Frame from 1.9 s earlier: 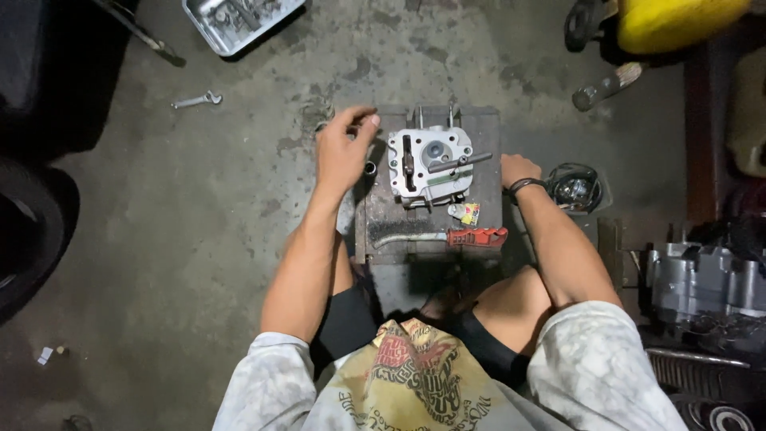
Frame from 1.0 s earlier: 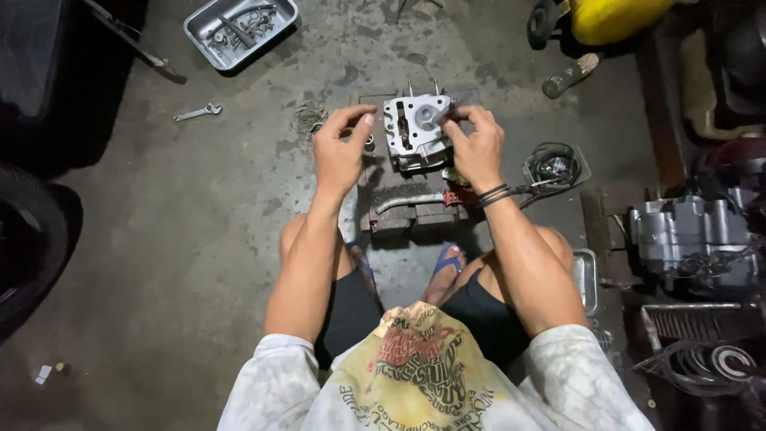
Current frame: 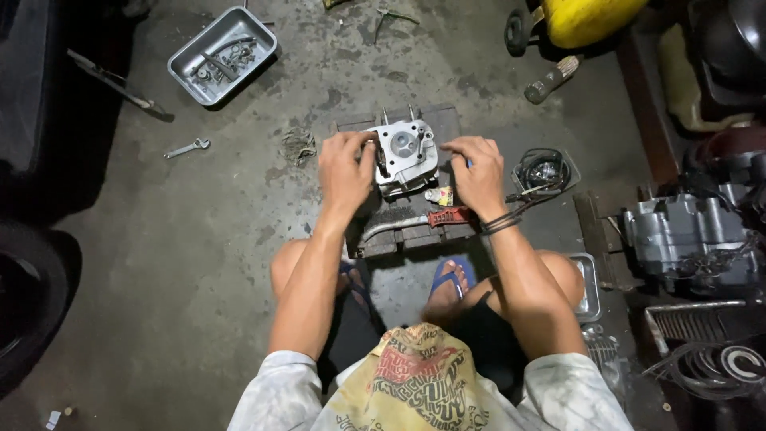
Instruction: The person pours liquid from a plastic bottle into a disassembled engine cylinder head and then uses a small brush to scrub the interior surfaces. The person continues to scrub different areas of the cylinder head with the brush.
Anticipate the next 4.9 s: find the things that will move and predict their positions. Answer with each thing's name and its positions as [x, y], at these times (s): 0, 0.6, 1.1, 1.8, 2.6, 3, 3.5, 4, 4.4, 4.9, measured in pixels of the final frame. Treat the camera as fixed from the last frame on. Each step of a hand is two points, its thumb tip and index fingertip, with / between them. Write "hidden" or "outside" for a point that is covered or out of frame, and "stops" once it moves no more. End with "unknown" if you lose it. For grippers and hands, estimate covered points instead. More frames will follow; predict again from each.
left hand: [372, 146]/[375, 138] [363, 143]/[367, 133] [361, 139]/[363, 131] [358, 141]/[354, 129] stops
right hand: [458, 155]/[443, 148] [430, 158]/[427, 149] [414, 161]/[422, 151] [435, 136]/[428, 135] [414, 161]/[426, 147] [429, 154]/[433, 135] [453, 163]/[453, 117] [431, 161]/[429, 140] [409, 165]/[422, 154] [431, 146]/[421, 145]

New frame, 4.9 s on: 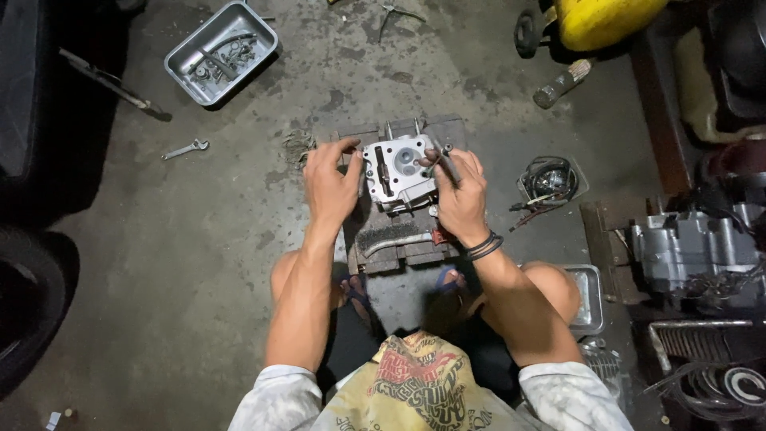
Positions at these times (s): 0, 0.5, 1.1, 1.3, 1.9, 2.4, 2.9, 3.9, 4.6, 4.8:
left hand: [358, 154]/[357, 142] [356, 155]/[354, 142] [359, 157]/[357, 142] [353, 156]/[355, 141] [356, 155]/[356, 142] [359, 155]/[359, 142] [360, 154]/[359, 143] [373, 147]/[361, 137] [344, 146]/[337, 134] [343, 144]/[337, 135]
right hand: [437, 162]/[427, 160] [437, 178]/[437, 154] [434, 175]/[443, 142] [445, 176]/[456, 133] [420, 179]/[431, 165] [422, 178]/[431, 167] [416, 178]/[437, 164] [422, 180]/[435, 162] [425, 171]/[435, 156] [436, 171]/[441, 161]

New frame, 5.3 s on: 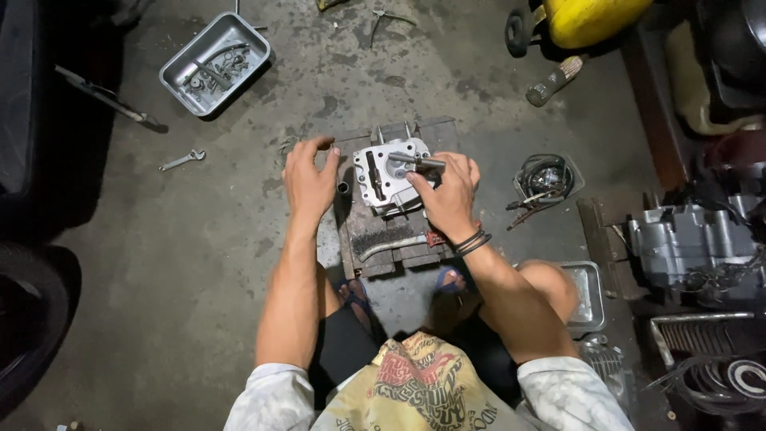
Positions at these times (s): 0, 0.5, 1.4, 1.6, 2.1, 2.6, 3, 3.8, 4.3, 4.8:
left hand: [335, 151]/[331, 141] [337, 153]/[332, 140] [333, 146]/[332, 142] [324, 141]/[327, 155] [337, 150]/[327, 127] [349, 154]/[337, 131] stops
right hand: [408, 175]/[422, 168] [434, 169]/[426, 145] [401, 178]/[418, 160] [405, 178]/[419, 162] [423, 172]/[424, 143] [420, 178]/[419, 146] [405, 181]/[419, 156] [404, 181]/[417, 163] [427, 170]/[423, 153] [403, 182]/[427, 168]

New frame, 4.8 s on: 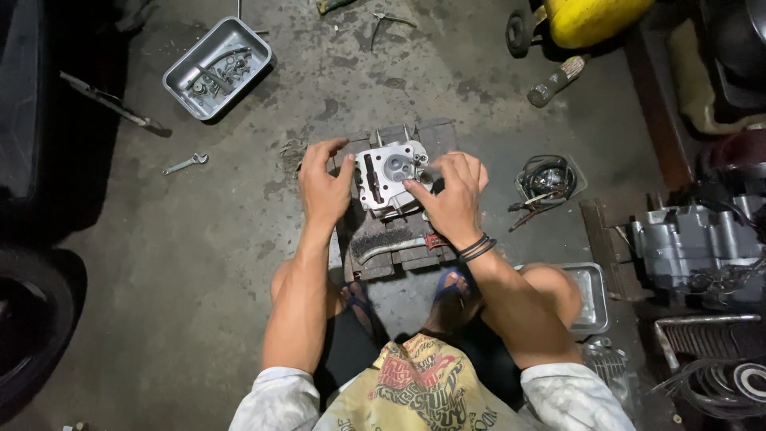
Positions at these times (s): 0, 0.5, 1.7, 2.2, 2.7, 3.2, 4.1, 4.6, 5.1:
metal T-handle valve tool: [425, 174] [422, 167] stops
left hand: [351, 156]/[347, 140] [352, 157]/[348, 142] [351, 160]/[344, 145] [352, 160]/[347, 145] [357, 160]/[352, 146] [361, 160]/[355, 147] [365, 163]/[360, 148] stops
right hand: [404, 183]/[428, 169] [406, 175]/[423, 171] [405, 176]/[431, 165] [416, 171]/[428, 169] [408, 178]/[421, 166] [408, 179]/[423, 166] [408, 176]/[424, 154] [415, 174]/[427, 155] [407, 182]/[426, 146]

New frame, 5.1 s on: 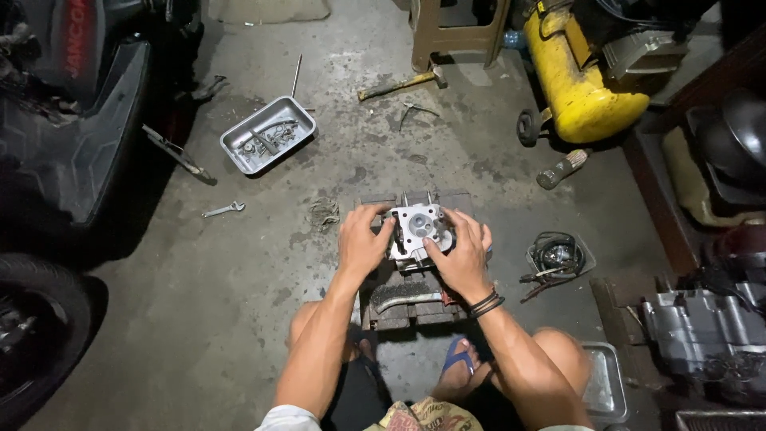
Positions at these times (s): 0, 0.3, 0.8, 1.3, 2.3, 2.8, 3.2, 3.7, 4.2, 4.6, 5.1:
right hand: [426, 239]/[445, 210] [423, 239]/[444, 216] [426, 241]/[438, 229] [428, 236]/[439, 230] [428, 235]/[441, 233] [437, 235]/[444, 221] [426, 240]/[443, 217] [436, 236]/[439, 227] stops

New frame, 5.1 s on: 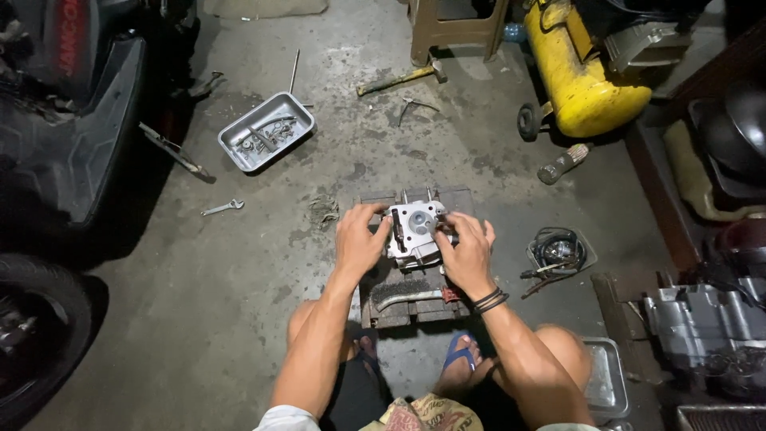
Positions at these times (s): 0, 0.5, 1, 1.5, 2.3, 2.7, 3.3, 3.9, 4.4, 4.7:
right hand: [436, 234]/[444, 222] [425, 234]/[442, 211] [432, 234]/[446, 228] [454, 234]/[446, 210] [441, 235]/[438, 224] [426, 235]/[438, 223] [432, 233]/[439, 230] [433, 235]/[442, 223] [431, 236]/[442, 229] [440, 234]/[445, 221]

